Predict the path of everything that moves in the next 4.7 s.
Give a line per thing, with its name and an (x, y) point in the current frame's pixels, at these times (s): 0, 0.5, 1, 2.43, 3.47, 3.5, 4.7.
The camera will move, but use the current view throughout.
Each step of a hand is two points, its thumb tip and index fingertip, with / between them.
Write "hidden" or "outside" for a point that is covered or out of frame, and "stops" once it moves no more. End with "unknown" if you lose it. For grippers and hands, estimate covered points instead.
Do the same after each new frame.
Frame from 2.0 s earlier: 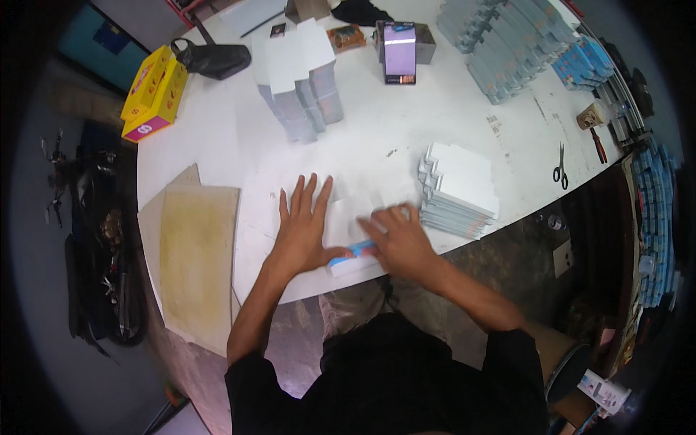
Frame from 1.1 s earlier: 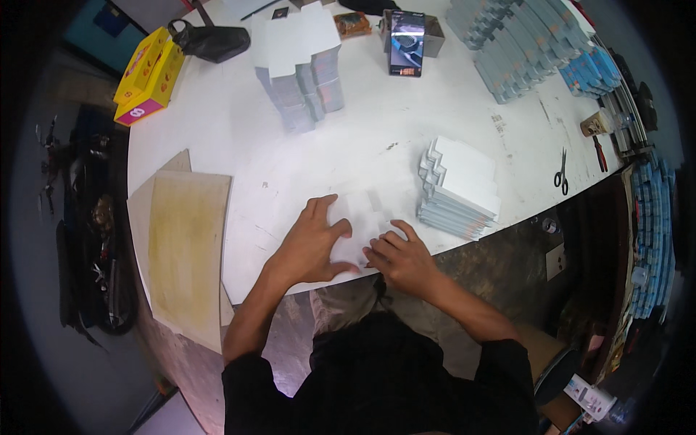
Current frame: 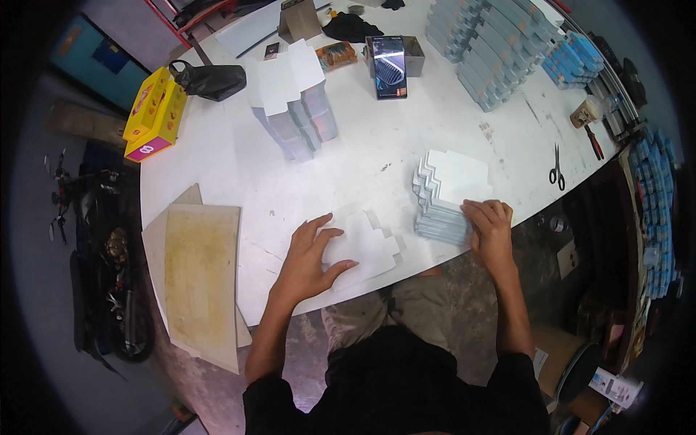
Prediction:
blue and white box blank: (359, 248) (358, 250) (349, 242) (457, 182) hidden hidden hidden
blue and white box blank: hidden hidden hidden (347, 243) (452, 180) (452, 180) hidden
blue and white box blank: hidden hidden hidden hidden (337, 245) (338, 244) (464, 157)
left hand: (350, 266)/(338, 230) (351, 284)/(344, 252) (345, 269)/(334, 201) (345, 276)/(328, 203) (326, 251)/(323, 232) (327, 255)/(324, 234) (324, 261)/(308, 224)
right hand: (474, 224)/(464, 207) (376, 283)/(370, 271) (363, 257)/(367, 228) (367, 257)/(375, 225) (363, 282)/(360, 271) (361, 282)/(359, 272) (477, 222)/(471, 209)

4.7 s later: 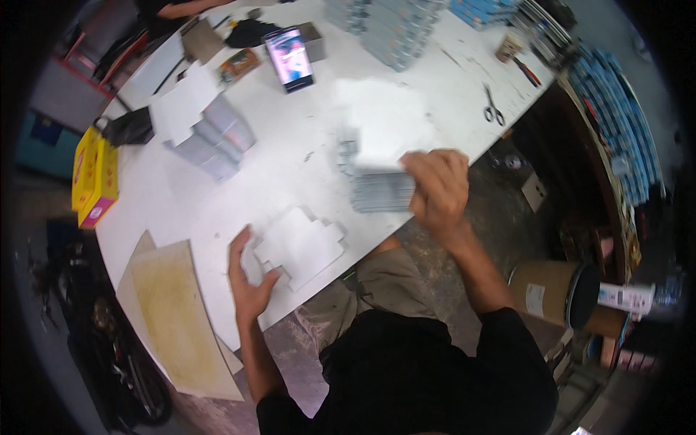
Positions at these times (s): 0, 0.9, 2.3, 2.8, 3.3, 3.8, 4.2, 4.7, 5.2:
blue and white box blank: (383, 122) (387, 144) hidden hidden hidden hidden hidden hidden hidden
blue and white box blank: (299, 247) (297, 245) (374, 141) (374, 141) hidden hidden hidden hidden hidden
blue and white box blank: hidden hidden (294, 251) (296, 243) (377, 130) (384, 136) (384, 136) (384, 136) hidden
blue and white box blank: hidden hidden hidden hidden (303, 250) (308, 252) (301, 248) (300, 251) (379, 133)
left hand: (276, 267)/(251, 236) (305, 279)/(282, 232) (304, 282)/(284, 248) (302, 270)/(267, 220) (283, 255)/(263, 226) (308, 265)/(293, 244) (309, 271)/(290, 233) (315, 283)/(273, 230) (307, 265)/(296, 245)
right hand: (412, 182)/(400, 171) (324, 256)/(316, 233) (328, 282)/(317, 269) (313, 255)/(309, 226) (411, 176)/(396, 165) (339, 275)/(327, 266) (323, 255)/(320, 237) (341, 269)/(321, 266) (393, 205)/(381, 189)

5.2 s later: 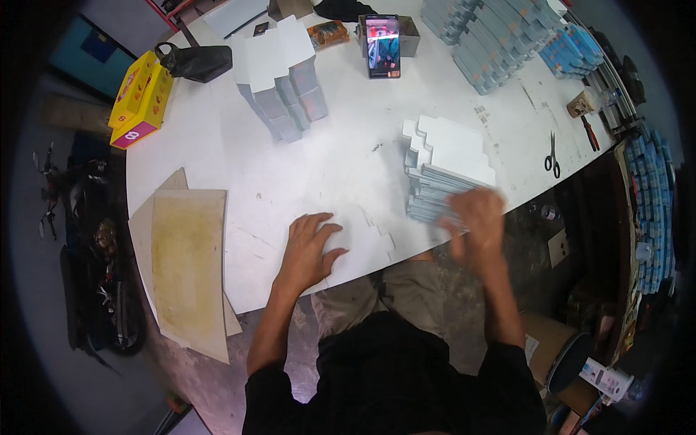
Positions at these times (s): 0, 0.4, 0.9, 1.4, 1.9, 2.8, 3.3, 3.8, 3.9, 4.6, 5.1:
blue and white box blank: (355, 241) (353, 247) (342, 235) (453, 155) (455, 148) (455, 148) (455, 148) (455, 148) (455, 148) (455, 148) hidden
blue and white box blank: hidden hidden hidden (351, 242) (352, 251) (353, 238) (357, 252) (349, 239) (355, 249) (348, 246) (455, 146)
left hand: (340, 251)/(337, 229) (350, 275)/(343, 245) (342, 263)/(328, 203) (334, 247)/(318, 217) (348, 263)/(343, 240) (350, 274)/(344, 237) (353, 287)/(350, 252) (350, 267)/(335, 209) (352, 272)/(339, 212) (353, 287)/(325, 220) (368, 271)/(350, 236)
right hand: (445, 221)/(441, 202) (376, 277)/(369, 264) (364, 247)/(360, 223) (465, 208)/(459, 194) (374, 280)/(370, 266) (374, 271)/(365, 255) (377, 286)/(371, 273) (364, 262)/(383, 230) (364, 266)/(385, 235) (379, 279)/(360, 266) (485, 181)/(482, 169)

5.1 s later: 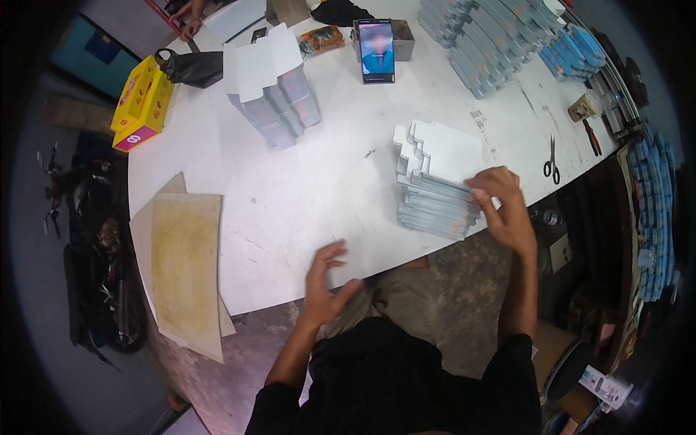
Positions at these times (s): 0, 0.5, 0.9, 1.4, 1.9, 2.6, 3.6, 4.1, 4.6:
stack of blue and white box blanks: (437, 183) (437, 187) (371, 213) (353, 217) (338, 227) (326, 229) (325, 249) (330, 244) (330, 251)
left hand: (357, 277)/(341, 241) (415, 230)/(418, 230) (346, 221)/(327, 185) (334, 223)/(321, 189) (334, 256)/(329, 185) (313, 269)/(282, 195) (329, 275)/(271, 224) (328, 273)/(264, 219) (333, 279)/(270, 214)
right hand: (477, 187)/(474, 175) (447, 163)/(440, 157) (374, 235)/(392, 205) (348, 248)/(374, 211) (350, 255)/(406, 182) (349, 261)/(348, 192) (352, 275)/(352, 203) (361, 268)/(353, 201) (358, 274)/(359, 203)

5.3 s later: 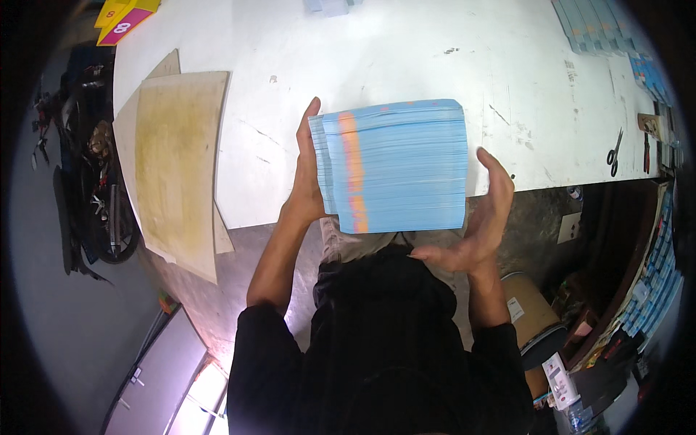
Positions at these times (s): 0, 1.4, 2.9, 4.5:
stack of blue and white box blanks: (391, 166) (387, 166) (390, 175) (391, 149)
left hand: (372, 189)/(308, 103) (367, 167)/(288, 105) (369, 174)/(294, 107) (378, 188)/(327, 115)
right hand: (404, 247)/(473, 161) (391, 257)/(426, 213) (388, 256)/(426, 207) (419, 196)/(435, 120)

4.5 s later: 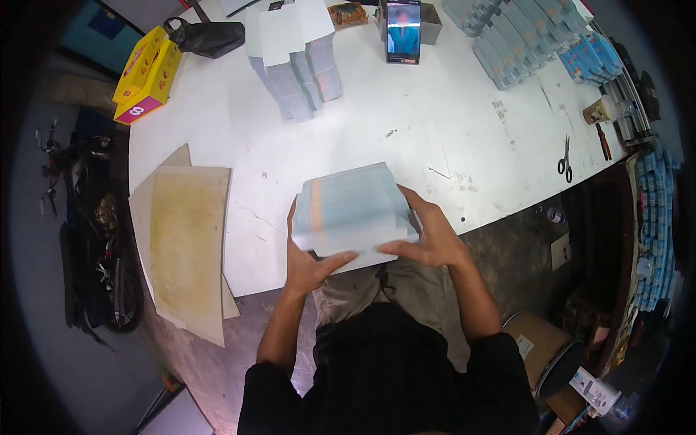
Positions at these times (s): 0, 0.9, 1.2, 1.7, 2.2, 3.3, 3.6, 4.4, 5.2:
stack of blue and white box blanks: (352, 212) (343, 225) stops
blue and white box blank: hidden (339, 206) (348, 208) (348, 195) (345, 189) (341, 190) (340, 190) (444, 186) hidden
blue and white box blank: hidden hidden hidden hidden hidden hidden hidden (359, 197) (345, 186)
left hand: (351, 246)/(307, 194) (339, 242)/(294, 205) (345, 247)/(333, 213) (337, 220)/(327, 169) (326, 205)/(309, 132) (335, 220)/(331, 157) (334, 219)/(331, 164) (331, 203)/(316, 191) (323, 191)/(315, 119)
right hand: (384, 246)/(387, 185) (368, 250)/(363, 224) (370, 244)/(365, 220) (367, 213)/(375, 186) (367, 195)/(386, 161) (351, 198)/(378, 172) (355, 194)/(370, 167) (382, 248)/(382, 219) (357, 181)/(381, 148)

